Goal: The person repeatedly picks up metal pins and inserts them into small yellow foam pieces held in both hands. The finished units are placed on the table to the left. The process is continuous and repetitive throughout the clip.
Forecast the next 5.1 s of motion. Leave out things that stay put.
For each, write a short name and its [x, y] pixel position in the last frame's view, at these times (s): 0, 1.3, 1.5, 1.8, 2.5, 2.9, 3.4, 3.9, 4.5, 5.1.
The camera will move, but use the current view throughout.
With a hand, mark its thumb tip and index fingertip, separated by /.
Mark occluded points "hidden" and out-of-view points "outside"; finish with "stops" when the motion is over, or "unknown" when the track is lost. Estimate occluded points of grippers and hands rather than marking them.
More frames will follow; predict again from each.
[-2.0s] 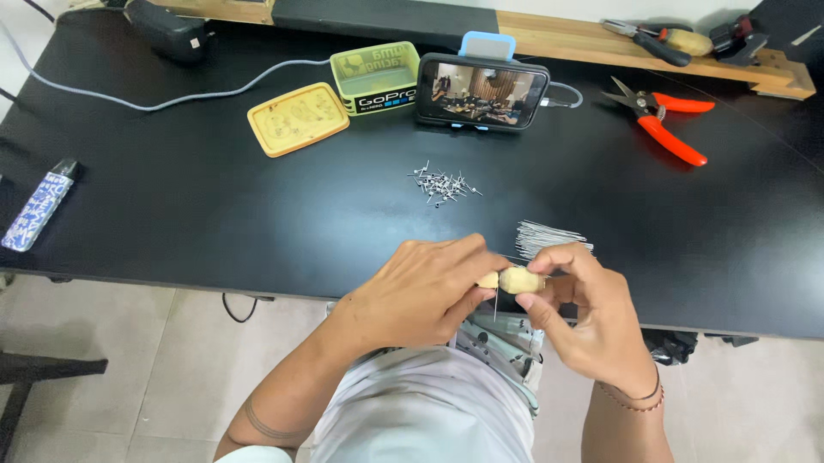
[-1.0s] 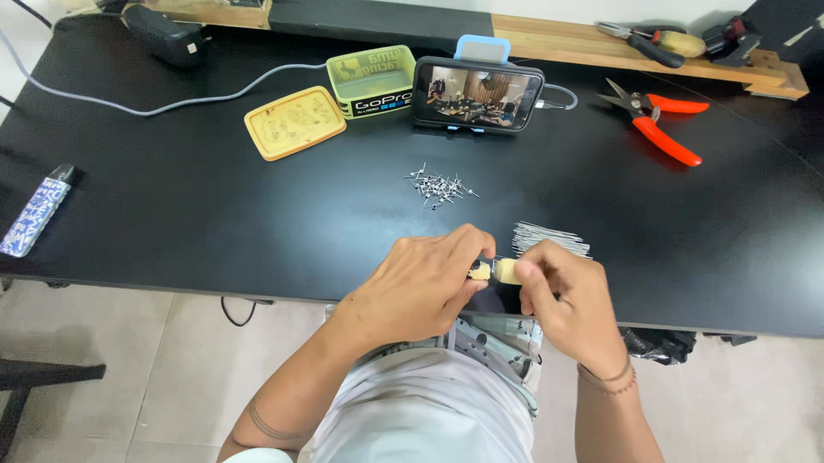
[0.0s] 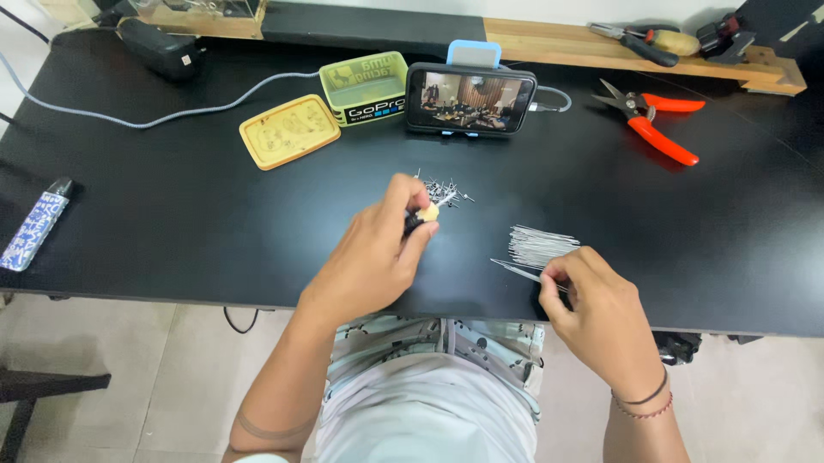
black-handled coiling rod with yellow tape: [425, 215] [469, 320] [471, 322] [472, 321] [460, 279] [471, 281] [483, 289] [479, 282] [483, 283] [474, 273]
wooden winding handle with yellow tape: hidden hidden hidden hidden [547, 283] [519, 278] [516, 289] [509, 281] [513, 280] [514, 268]
thin metal wire pin: [525, 274] [496, 321] [491, 322] [487, 325] [488, 290] [491, 287] [500, 260] [493, 267] [494, 281] [491, 268]
left hand: [427, 228]/[424, 211] [470, 323]/[475, 315] [474, 326]/[478, 318] [473, 326]/[479, 314] [469, 295]/[476, 279] [477, 297]/[489, 279] [484, 301]/[483, 280] [479, 290]/[477, 276] [477, 288]/[512, 259] [473, 287]/[473, 264]
right hand: [551, 282]/[551, 288] [534, 295]/[510, 302] [539, 295]/[508, 308] [537, 296]/[506, 309] [541, 296]/[545, 279] [528, 298]/[529, 266] [533, 270]/[543, 312] [520, 273]/[522, 291] [533, 250]/[511, 282] [515, 274]/[515, 254]

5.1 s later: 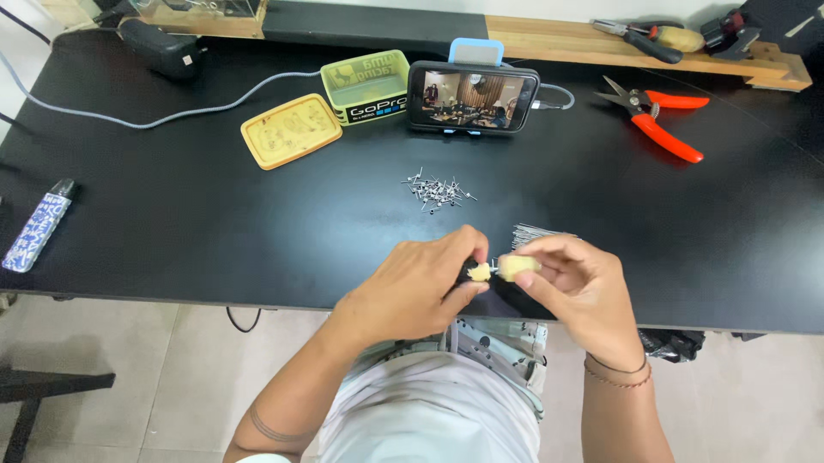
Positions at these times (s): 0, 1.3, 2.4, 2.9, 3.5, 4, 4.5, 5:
black-handled coiling rod with yellow tape: [478, 273] [479, 319] [475, 276] [489, 283] [489, 280] [489, 279] [482, 270] [453, 244]
wooden winding handle with yellow tape: [518, 268] [577, 320] [532, 273] [523, 283] [523, 281] [521, 276] [518, 270] [542, 280]
thin metal wire pin: hidden [497, 320] [501, 284] [504, 282] [504, 274] [501, 276] [499, 267] hidden
left hand: [476, 287]/[476, 264] [481, 321]/[487, 315] [482, 291]/[492, 275] [494, 296]/[494, 278] [494, 287]/[511, 266] [487, 284]/[512, 265] [486, 279]/[482, 267] [391, 226]/[408, 193]
right hand: [518, 273]/[518, 253] [528, 298]/[511, 308] [538, 293]/[547, 261] [530, 276]/[547, 294] [540, 256]/[532, 308] [539, 242]/[537, 307] [530, 247]/[522, 285] [547, 295]/[547, 283]

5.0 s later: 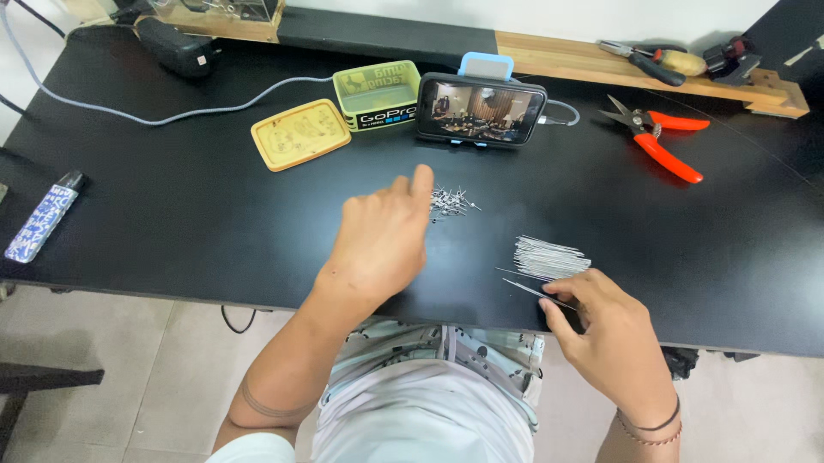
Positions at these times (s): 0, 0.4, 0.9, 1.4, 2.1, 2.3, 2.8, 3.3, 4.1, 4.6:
black-handled coiling rod with yellow tape: [458, 251] [435, 228] [462, 286] [492, 326] [480, 289] [481, 290] [488, 290] [498, 297] [497, 292] [491, 284]
wooden winding handle with yellow tape: [544, 290] [566, 301] [598, 316] [586, 334] [553, 302] [557, 289] [528, 289] [527, 294] [526, 290] [522, 283]
thin metal wire pin: [530, 289] [530, 287] [544, 283] [510, 327] [508, 300] [507, 299] [509, 303] [508, 298] [506, 291] [503, 278]
left hand: [396, 231]/[414, 200] [444, 239]/[437, 219] [466, 301]/[470, 279] [497, 330]/[502, 321] [485, 311]/[498, 286] [489, 304]/[498, 288] [497, 300]/[505, 283] [495, 303]/[525, 278] [493, 296]/[525, 275] [492, 288]/[485, 283]
right hand: [548, 305]/[548, 293] [550, 296]/[551, 290] [558, 298]/[552, 282] [536, 310]/[522, 319] [555, 316]/[531, 304] [550, 305]/[572, 276] [540, 299]/[536, 283] [550, 276]/[526, 269] [543, 256]/[539, 317] [535, 256]/[530, 309]

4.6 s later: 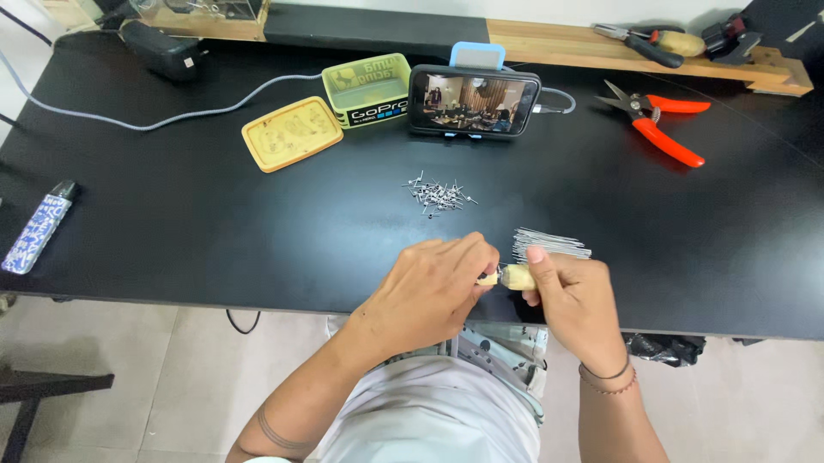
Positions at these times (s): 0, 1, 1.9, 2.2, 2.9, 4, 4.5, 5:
black-handled coiling rod with yellow tape: [487, 279] [431, 228] [424, 251] [430, 259] [472, 328] [471, 309] [463, 283] [474, 284]
wooden winding handle with yellow tape: [519, 277] hidden hidden hidden [570, 327] [570, 319] [537, 278] [511, 283]
thin metal wire pin: hidden [522, 278] [521, 274] [514, 286] [491, 326] [492, 311] [493, 293] [500, 298]
left hand: [488, 283]/[481, 278] [436, 243]/[426, 228] [434, 263]/[422, 247] [440, 271]/[430, 252] [474, 330]/[478, 322] [480, 325]/[489, 305] [469, 301]/[479, 280] [482, 297]/[488, 281]
right hand: [531, 249]/[528, 302] [545, 294]/[550, 280] [543, 292]/[547, 283] [551, 278]/[552, 282] [523, 299]/[503, 313] [529, 293]/[504, 300] [547, 286]/[531, 287] [523, 293]/[522, 278]

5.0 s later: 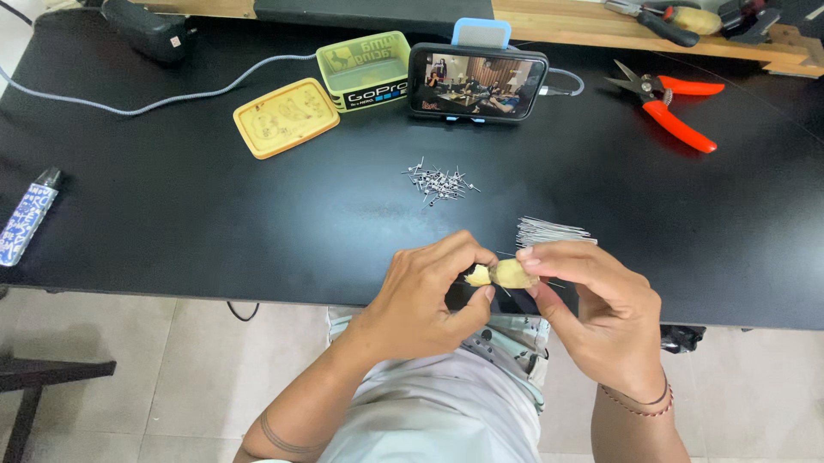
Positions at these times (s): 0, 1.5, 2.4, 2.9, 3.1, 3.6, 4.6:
black-handled coiling rod with yellow tape: [476, 275] [489, 275] [495, 278] [495, 275] [482, 266] [482, 266] [456, 303]
thin metal wire pin: [503, 289] [505, 292] [506, 277] [504, 274] [494, 266] [497, 261] hidden
left hand: [485, 289]/[490, 272] [490, 291]/[490, 271] [492, 280]/[519, 264] [491, 276]/[519, 259] [482, 271]/[491, 263] [481, 278]/[479, 262] [460, 316]/[468, 297]
right hand: [527, 284]/[527, 269] [517, 270]/[512, 272] [539, 259]/[527, 300] [548, 240]/[537, 296] [525, 279]/[533, 260] [524, 272]/[521, 248] [555, 289]/[539, 291]

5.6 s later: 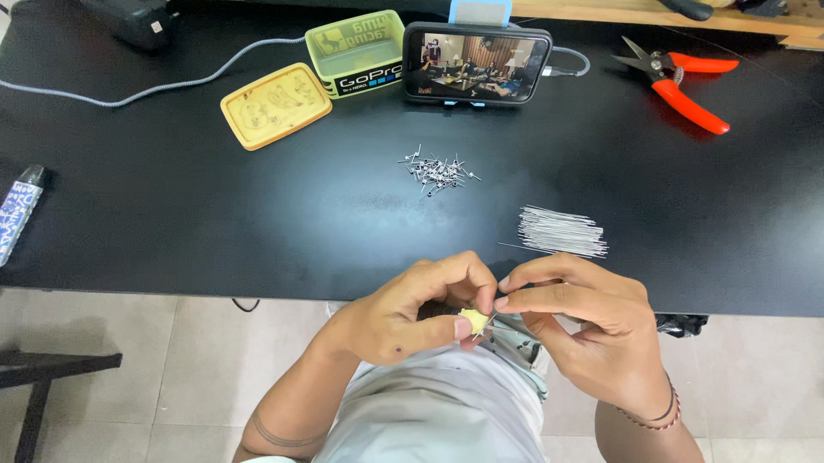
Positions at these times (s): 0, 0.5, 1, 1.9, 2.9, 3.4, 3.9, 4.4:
black-handled coiling rod with yellow tape: [471, 320] [469, 310] [457, 271] [486, 284] [483, 271] [480, 265] [420, 190] [423, 222]
wooden winding handle with yellow tape: hidden hidden [539, 264] [522, 283] [516, 266] [515, 261] hidden hidden
thin metal wire pin: [487, 323] [490, 309] [484, 281] [500, 256] [496, 268] [494, 259] hidden hidden
left hand: [477, 320]/[480, 313] [472, 315]/[485, 300] [467, 289]/[473, 268] [485, 297]/[515, 262] [480, 276]/[517, 247] [481, 263]/[475, 265] [447, 216]/[405, 182] [451, 239]/[419, 211]
right hand: [521, 296]/[501, 310] [524, 293]/[499, 300] [542, 282]/[552, 261] [541, 253]/[560, 305] [538, 237]/[542, 288] [527, 237]/[529, 290] [571, 256]/[560, 251] [523, 287]/[530, 259]

